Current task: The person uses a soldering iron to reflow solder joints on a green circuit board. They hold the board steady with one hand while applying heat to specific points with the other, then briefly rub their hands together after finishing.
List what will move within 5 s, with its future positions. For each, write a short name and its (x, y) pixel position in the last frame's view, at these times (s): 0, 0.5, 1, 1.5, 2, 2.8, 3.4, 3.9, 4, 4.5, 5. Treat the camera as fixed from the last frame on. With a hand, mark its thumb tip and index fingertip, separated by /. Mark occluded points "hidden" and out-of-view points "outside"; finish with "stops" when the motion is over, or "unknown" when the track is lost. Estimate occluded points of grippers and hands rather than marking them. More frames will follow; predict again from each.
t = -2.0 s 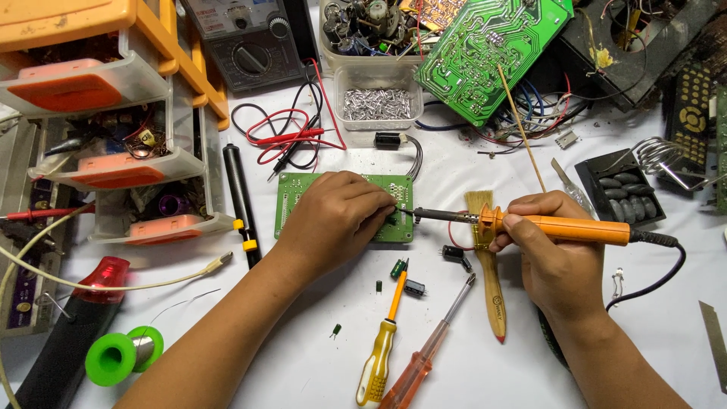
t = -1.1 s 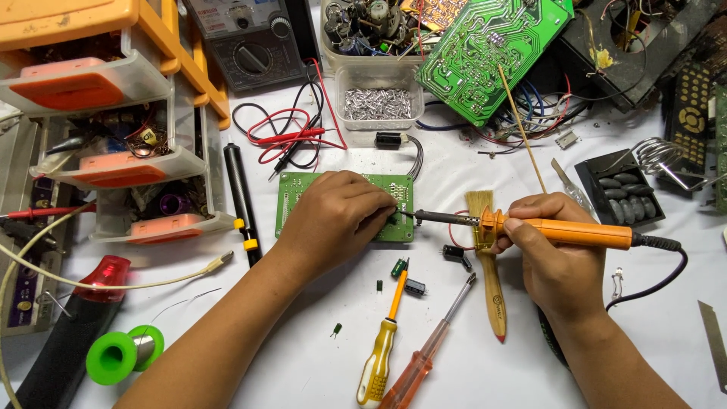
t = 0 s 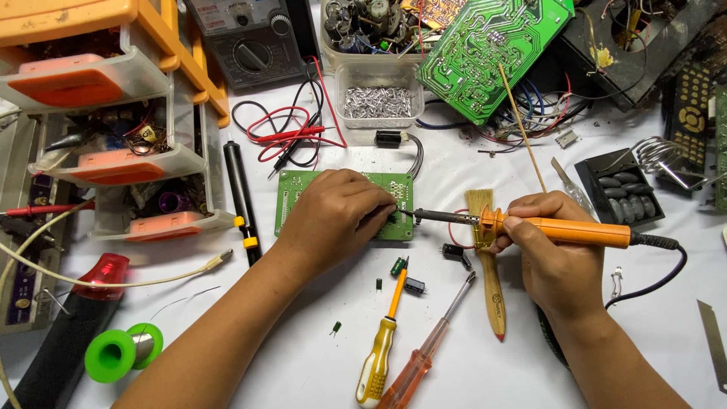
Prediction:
orange soldering iron: (517, 225) (518, 226) (515, 228) (516, 227) (516, 222) (516, 224) (516, 224) (516, 225) (517, 225) (553, 220) outside
right hand: (511, 222)/(516, 223) (511, 224)/(516, 221) (508, 227)/(517, 225) (509, 224)/(515, 222) (509, 219)/(517, 219) (509, 222)/(515, 222) (510, 221)/(515, 221) (510, 223)/(516, 223) (510, 221)/(518, 223) (551, 212)/(554, 212) outside

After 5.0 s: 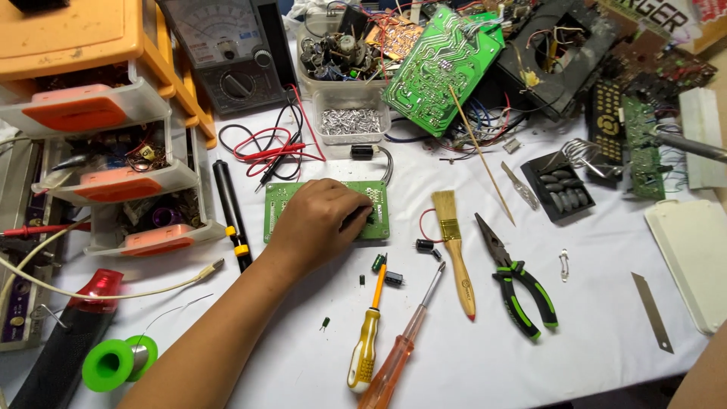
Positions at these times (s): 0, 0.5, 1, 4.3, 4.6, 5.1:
orange soldering iron: (707, 150) (703, 165) (662, 182) (653, 185) stops
left hand: (364, 210)/(368, 203) (365, 211)/(366, 208) (366, 210)/(368, 202) (517, 173)/(475, 105) (513, 187)/(485, 135) (509, 206)/(480, 195)
right hand: outside/(721, 174) (719, 134)/(712, 152) (656, 163)/(668, 168) (419, 155)/(400, 111) (432, 148)/(416, 102) (431, 165)/(412, 118)

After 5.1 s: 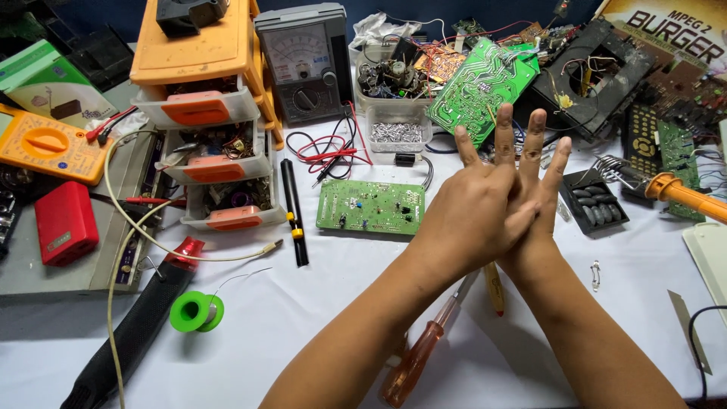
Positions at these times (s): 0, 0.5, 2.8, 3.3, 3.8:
left hand: (538, 204)/(512, 195) (486, 223)/(494, 211) outside unknown
right hand: (468, 170)/(454, 127) (440, 227)/(441, 193) unknown

